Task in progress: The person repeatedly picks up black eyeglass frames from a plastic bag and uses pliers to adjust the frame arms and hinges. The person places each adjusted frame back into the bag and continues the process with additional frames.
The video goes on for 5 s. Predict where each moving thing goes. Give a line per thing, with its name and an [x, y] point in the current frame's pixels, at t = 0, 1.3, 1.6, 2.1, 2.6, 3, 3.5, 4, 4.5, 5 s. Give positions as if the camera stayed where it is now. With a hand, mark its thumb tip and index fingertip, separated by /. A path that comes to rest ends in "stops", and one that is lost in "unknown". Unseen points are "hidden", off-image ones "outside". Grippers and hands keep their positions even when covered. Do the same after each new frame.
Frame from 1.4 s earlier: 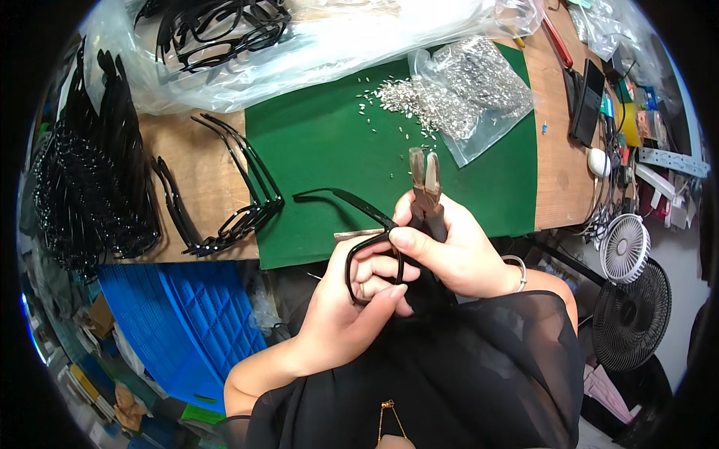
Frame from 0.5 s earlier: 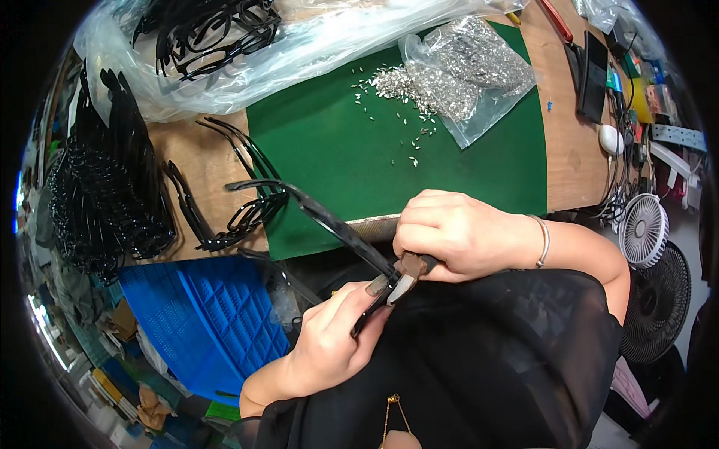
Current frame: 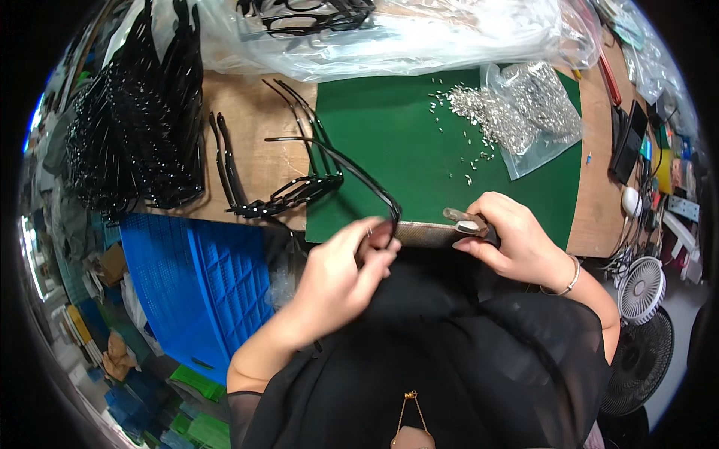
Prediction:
metal pliers: [476, 227] [471, 216] [470, 217] [496, 213] [470, 175] [503, 193] [515, 202] [479, 277] [464, 269] [479, 242]
black eyeglass frame: hidden outside [490, 41] [433, 144] [438, 118] [445, 160] [456, 158] [447, 170] [455, 174] [448, 170]
left hand: [385, 254]/[384, 223] outside outside [398, 150]/[409, 115] [437, 216]/[412, 138] [459, 263]/[417, 148] [467, 246]/[439, 159] [446, 280]/[412, 160] [447, 281]/[426, 164] [440, 266]/[426, 161]
right hand: [462, 247]/[475, 227] [457, 232]/[465, 219] [465, 232]/[471, 217] [498, 228]/[503, 195] [476, 193]/[484, 185] [485, 212]/[493, 205] [481, 234]/[478, 222] [469, 302]/[467, 284] [469, 289]/[483, 271] [475, 266]/[481, 246]

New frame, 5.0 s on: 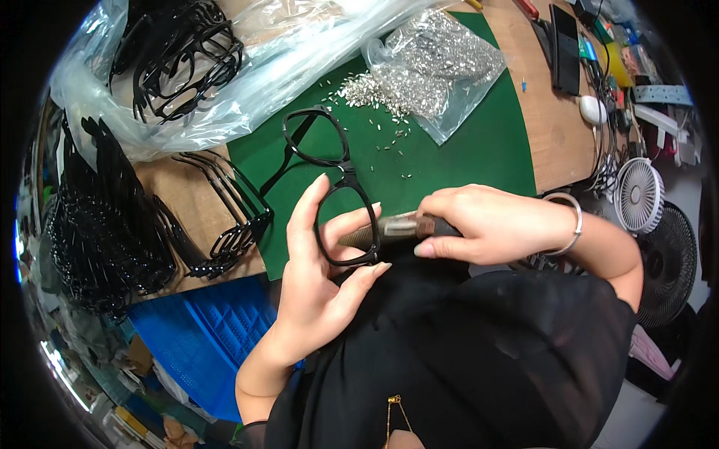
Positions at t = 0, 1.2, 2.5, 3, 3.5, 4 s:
metal pliers: [421, 227] [412, 197] [405, 268] [412, 221] [402, 196] [395, 178]
black eyeglass frame: [348, 175] [369, 238] [367, 305] [247, 247] [270, 292] [150, 288]
stack of black eyeglass frames: [234, 242] [234, 242] [234, 242] [234, 242] [270, 277] [156, 273]
left hand: [381, 268]/[321, 177] [395, 275]/[369, 228] [373, 313]/[376, 284] [261, 256]/[235, 225] [274, 301]/[265, 277] [150, 297]/[137, 281]
right hand: [422, 254]/[428, 229] [379, 224]/[386, 218] [409, 274]/[409, 252] [402, 247]/[399, 222] [393, 221]/[395, 207] [385, 207]/[389, 194]

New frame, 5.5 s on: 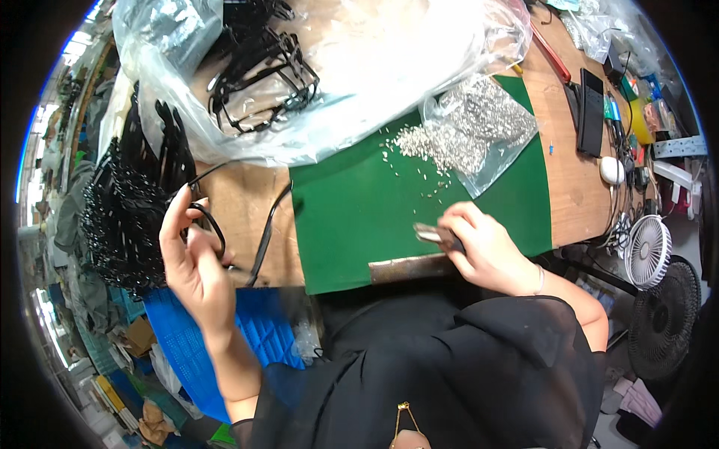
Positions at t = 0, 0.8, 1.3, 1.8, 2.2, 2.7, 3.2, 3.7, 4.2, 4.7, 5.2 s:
metal pliers: [443, 237] [455, 220] [447, 215] [463, 236] [444, 221] [433, 287] [418, 284] [416, 243] [426, 206] [410, 216] [433, 234]
black eyeglass frame: [225, 256] [337, 214] [353, 200] [374, 206] [370, 208] [352, 219] [366, 217] [356, 206] [343, 238] [364, 254] [390, 255]
left hand: [196, 226]/[174, 187] [365, 276]/[329, 236] [385, 266]/[317, 209] [419, 276]/[351, 216] [422, 268]/[357, 218] [395, 299]/[331, 223] [397, 294]/[342, 218] [391, 277]/[342, 209] [372, 293]/[317, 231] [380, 283]/[385, 281] [417, 289]/[393, 247]
right hand: [450, 252]/[443, 227] [459, 229]/[463, 219] [452, 226]/[454, 214] [434, 255]/[440, 245] [417, 256]/[420, 252] [423, 310]/[426, 294] [422, 304]/[436, 285] [420, 257]/[424, 212] [432, 224]/[433, 208] [423, 220]/[422, 212] [401, 246]/[409, 239]

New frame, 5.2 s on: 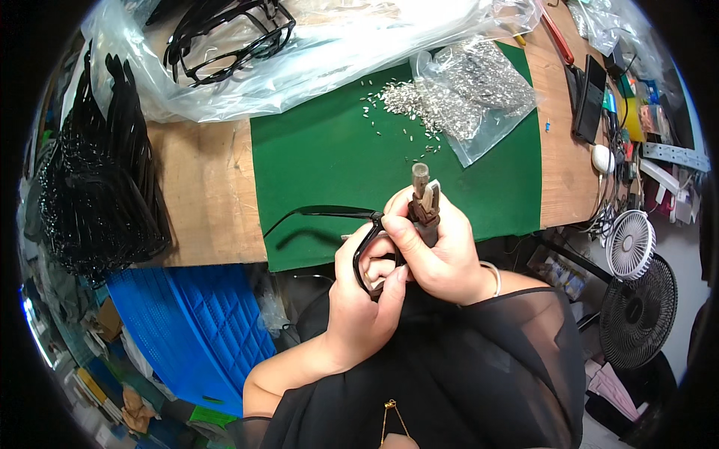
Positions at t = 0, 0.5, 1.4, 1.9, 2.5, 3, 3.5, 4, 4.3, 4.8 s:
metal pliers: [425, 209] [436, 224] [398, 262] [416, 216] [424, 225] [442, 221] [440, 198] [425, 170] [423, 164] [439, 183]
black eyeglass frame: [373, 236] [361, 265] [358, 291] [252, 218] [246, 232] stops
black eyeglass frame: hidden hidden hidden [244, 54] [240, 47] [306, 48] [266, 257] [354, 179] [349, 185] [365, 173]
left hand: [401, 272]/[374, 223] [381, 310]/[372, 254] [355, 300]/[366, 276] [267, 199]/[267, 174] [249, 56]/[249, 51] [223, 70]/[289, 23] [181, 215]/[181, 208] [383, 272]/[298, 183] [395, 295]/[296, 185] [410, 265]/[334, 181]
right hand: [385, 223]/[394, 214] [401, 261]/[402, 239] [402, 267]/[405, 247] [410, 236]/[413, 218] [411, 245]/[416, 224] [429, 237]/[432, 222] [448, 212]/[445, 180] [433, 185]/[437, 175] [426, 178]/[434, 169] [429, 202]/[438, 190]

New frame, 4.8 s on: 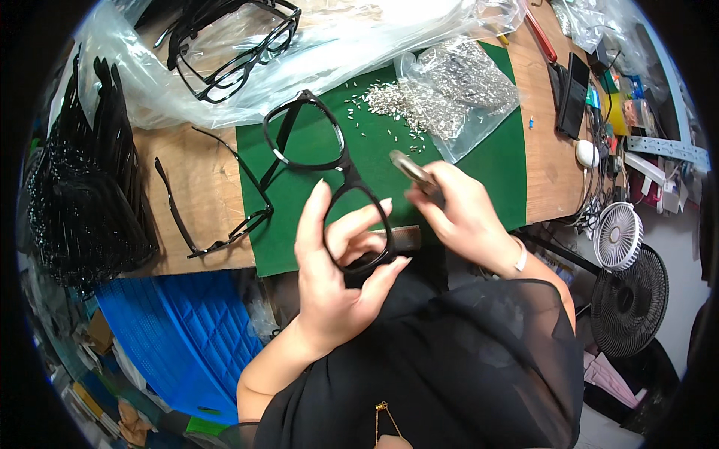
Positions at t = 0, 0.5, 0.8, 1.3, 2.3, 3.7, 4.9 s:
metal pliers: [424, 182] [446, 198] [450, 216] [442, 228] [426, 209] [421, 192] [403, 282]
black eyeglass frame: [349, 174] [381, 165] [369, 172] [356, 173] [382, 164] [379, 247] [372, 311]
left hand: [398, 264]/[320, 183] [415, 246]/[356, 174] [414, 253]/[345, 181] [395, 276]/[328, 178] [396, 264]/[351, 163] [396, 286]/[379, 238] [377, 323]/[384, 296]
right hand: [415, 201]/[423, 189] [421, 234]/[415, 223] [417, 248]/[411, 233] [419, 272]/[406, 251] [421, 231]/[427, 209] [392, 233]/[396, 227] [405, 287]/[409, 267]

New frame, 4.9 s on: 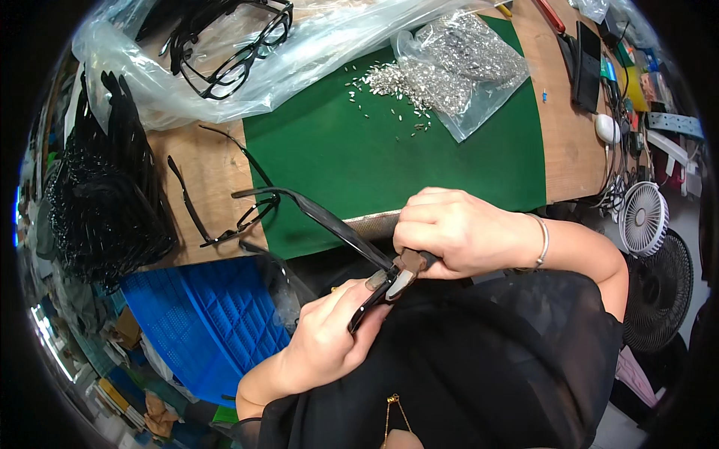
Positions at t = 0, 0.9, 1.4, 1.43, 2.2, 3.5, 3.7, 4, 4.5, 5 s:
metal pliers: [409, 265] [399, 227] [435, 224] [431, 216] [437, 158] [466, 193] [459, 167] [436, 188] [416, 248] [431, 211]
black eyeglass frame: [373, 294] [245, 211] [240, 226] stops
black eyeglass frame: hidden [245, 61] [253, 47] [252, 49] [212, 243] [358, 144] [357, 145] [362, 141] [360, 155] [357, 163]
left hand: [382, 307]/[387, 278] [257, 213]/[242, 179] [270, 45]/[255, 30] [269, 45]/[256, 31] [158, 164]/[154, 139] [422, 226]/[333, 152] [420, 225]/[335, 157] [408, 241]/[327, 150] [389, 256]/[317, 160] [386, 262]/[327, 161]
right hand: [412, 270]/[414, 248] [392, 247]/[395, 223] [424, 242]/[426, 222] [421, 239]/[423, 218] [441, 175]/[441, 150] [422, 216]/[432, 207] [420, 205]/[423, 197] [408, 235]/[404, 223] [415, 271]/[423, 245] [428, 236]/[435, 213]

